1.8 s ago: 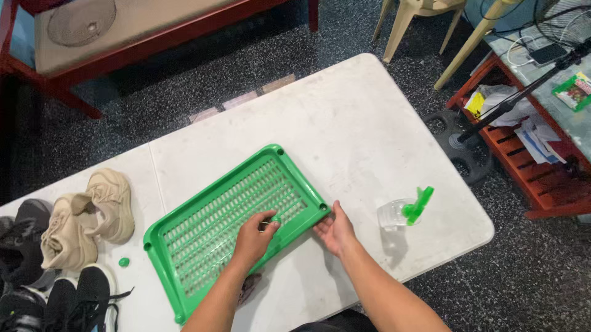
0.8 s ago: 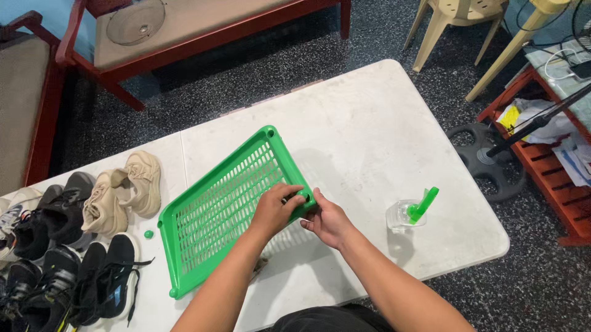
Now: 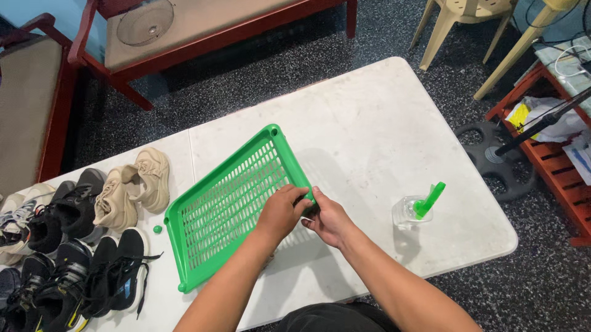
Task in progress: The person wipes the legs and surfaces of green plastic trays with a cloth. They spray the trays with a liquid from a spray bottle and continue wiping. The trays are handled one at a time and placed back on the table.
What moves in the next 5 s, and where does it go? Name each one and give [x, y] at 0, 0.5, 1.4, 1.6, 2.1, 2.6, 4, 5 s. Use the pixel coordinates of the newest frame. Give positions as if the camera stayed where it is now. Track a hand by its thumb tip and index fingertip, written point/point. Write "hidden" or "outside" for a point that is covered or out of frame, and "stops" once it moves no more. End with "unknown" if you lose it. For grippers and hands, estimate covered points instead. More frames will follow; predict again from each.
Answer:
green plastic slotted tray: [235, 207] [239, 211] [273, 213] [273, 213] [273, 213] [273, 213] [273, 213] [271, 208]
small green plastic cap: [310, 196] [318, 199] [354, 209] stops
small green plastic cap: [158, 229] [158, 229] [158, 229] [158, 229] [152, 234] [166, 223] [170, 219] [174, 220]
left hand: [309, 202]/[307, 191] [314, 203]/[302, 185] [172, 251]/[166, 249] [169, 244]/[161, 236] [166, 239]/[168, 228] [186, 228]/[183, 217] [185, 225]/[186, 220] [243, 281]/[244, 265]
right hand: [317, 188]/[306, 197] [323, 191]/[308, 198] [273, 214]/[280, 200] [237, 228]/[241, 217] [227, 244]/[233, 238] [235, 247]/[240, 242] [244, 247]/[249, 241] [299, 264]/[303, 257]

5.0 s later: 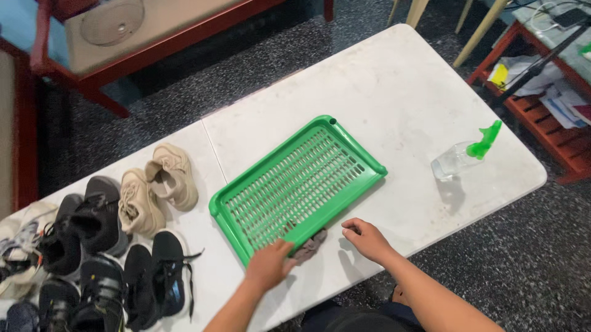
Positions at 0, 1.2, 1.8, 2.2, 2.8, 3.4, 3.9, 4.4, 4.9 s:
green plastic slotted tray: [294, 189] [305, 162] stops
brownish-pink cloth: [309, 245] [409, 50] [453, 59] [457, 4] outside outside outside outside outside
beige plastic chair: [425, 9] [425, 9] [425, 9] [425, 9] [425, 9] outside outside outside outside
left hand: [291, 261]/[287, 245] [414, 19]/[422, 20] [453, 32]/[465, 31] outside outside outside outside outside outside
right hand: [344, 232]/[344, 226] [508, 160]/[496, 159] [565, 63]/[551, 62] outside outside outside outside outside outside

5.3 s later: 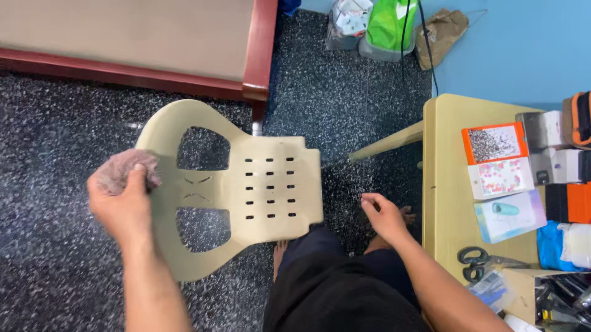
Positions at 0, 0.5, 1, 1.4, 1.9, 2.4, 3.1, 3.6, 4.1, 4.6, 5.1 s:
brownish-pink cloth: [127, 171] [224, 136] [272, 170] [214, 247] outside outside outside outside outside outside outside
left hand: [139, 167]/[124, 160] [233, 138]/[231, 131] [278, 167]/[266, 158] [208, 237]/[210, 228] outside outside outside outside outside outside outside
right hand: [363, 205]/[363, 198] [361, 186]/[360, 178] [324, 192]/[320, 186] [207, 227]/[195, 226] outside outside outside outside outside outside outside

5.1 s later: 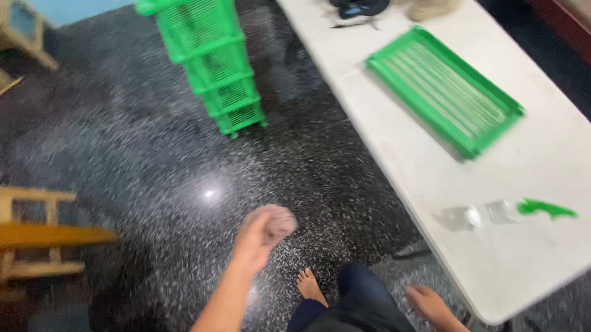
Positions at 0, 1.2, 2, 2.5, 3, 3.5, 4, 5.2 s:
brownish-pink cloth: [276, 223] [259, 169] [304, 155] [384, 104] [417, 102] [405, 96] [422, 102] [433, 121]
small green plastic cap: hidden hidden [394, 204] [403, 118] hidden hidden hidden [481, 164]
left hand: [270, 212]/[279, 210] [247, 152]/[258, 152] [301, 140]/[314, 143] [387, 90]/[390, 96] [420, 101]/[428, 104] [408, 100]/[412, 103] [422, 105]/[431, 101] [436, 121]/[439, 124]
right hand: [393, 284]/[396, 281] [368, 289]/[368, 288] [385, 201]/[384, 192] [398, 111]/[399, 115] [441, 131]/[436, 130] [403, 128]/[411, 130] [421, 124]/[422, 121] [478, 161]/[488, 166]

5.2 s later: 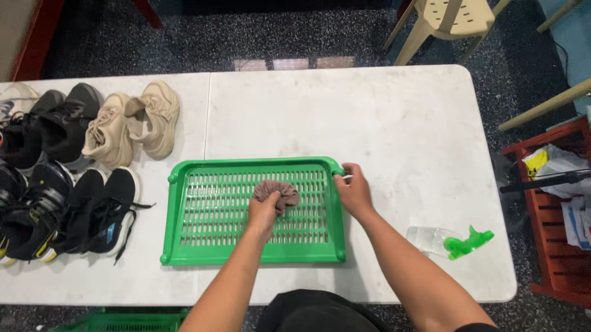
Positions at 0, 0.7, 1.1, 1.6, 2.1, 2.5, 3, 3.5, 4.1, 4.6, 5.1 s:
brownish-pink cloth: [277, 195] [280, 190] [280, 193] [279, 193] [280, 193] [280, 196] [280, 196] [278, 197] [292, 197] [306, 216] [272, 203]
small green plastic cap: [341, 172] [333, 172] [333, 173] [331, 171] [332, 171] [330, 173] stops
left hand: [279, 192]/[283, 189] [282, 189]/[286, 186] [281, 191]/[286, 187] [280, 191]/[285, 187] [281, 192]/[287, 187] [282, 195]/[285, 191] [281, 195]/[286, 191] [279, 196]/[284, 191] [294, 197]/[299, 192] [311, 226]/[305, 205] [276, 207]/[273, 200]
right hand: [337, 175]/[344, 165] [331, 179]/[332, 168] [334, 179]/[329, 170] [328, 176]/[331, 169] [335, 177]/[330, 168] [331, 179]/[331, 171] [333, 180]/[330, 172] [327, 182]/[332, 166] [322, 197]/[323, 189] [325, 228]/[322, 211] [423, 261]/[475, 257]

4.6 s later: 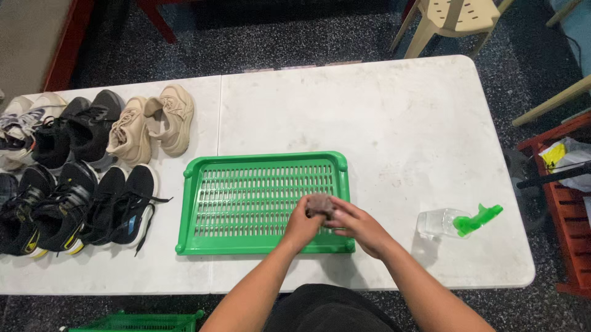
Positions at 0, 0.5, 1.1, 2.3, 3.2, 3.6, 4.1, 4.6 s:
brownish-pink cloth: [319, 206] [286, 196] [259, 199] [171, 213] [209, 187] [262, 174] [292, 180] [287, 196]
clear spray bottle with green trigger: [449, 222] [449, 222] [374, 206] [268, 251] [336, 267] [355, 280] [387, 276] [397, 194]
left hand: [324, 215]/[318, 196] [290, 199]/[287, 193] [261, 198]/[261, 193] [174, 215]/[177, 211] [213, 190]/[214, 183] [266, 178]/[266, 173] [294, 185]/[295, 176] [290, 201]/[289, 195]
right hand: [339, 215]/[335, 200] [438, 244]/[490, 237] [359, 203]/[362, 186] [228, 218]/[247, 214] [320, 218]/[327, 223] [333, 230]/[338, 230] [345, 245]/[350, 241] [393, 172]/[398, 167]

